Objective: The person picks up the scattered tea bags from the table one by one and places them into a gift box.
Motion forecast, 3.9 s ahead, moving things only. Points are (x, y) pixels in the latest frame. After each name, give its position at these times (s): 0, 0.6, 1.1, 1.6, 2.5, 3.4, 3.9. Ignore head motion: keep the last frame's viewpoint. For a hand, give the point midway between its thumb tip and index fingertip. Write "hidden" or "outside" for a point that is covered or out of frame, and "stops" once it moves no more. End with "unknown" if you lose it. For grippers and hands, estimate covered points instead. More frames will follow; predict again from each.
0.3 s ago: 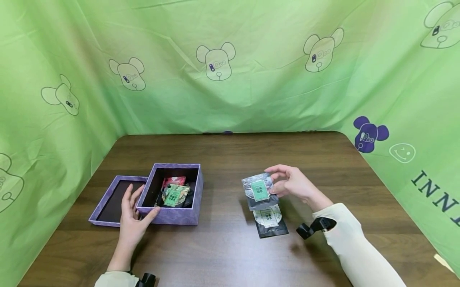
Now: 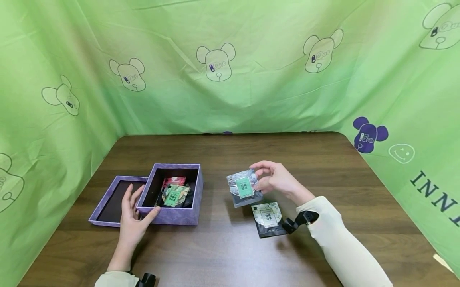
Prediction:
grey tea bag packet with green label: (244, 188) (215, 176) (187, 173) (172, 179) (178, 189) (180, 195) (180, 195)
right hand: (265, 178) (237, 167) (210, 165) (194, 168) (195, 171) (223, 168) (254, 169)

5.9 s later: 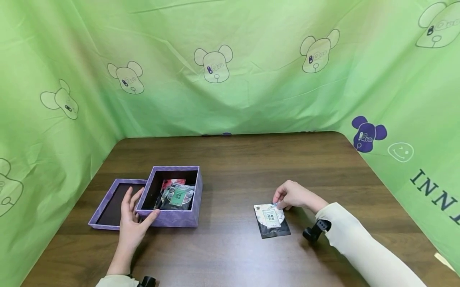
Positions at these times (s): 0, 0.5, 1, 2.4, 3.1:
white and black tea bag packet: (272, 220) (271, 218) (250, 204) (175, 178) (176, 189)
right hand: (289, 208) (288, 205) (268, 193) (200, 168) (197, 175)

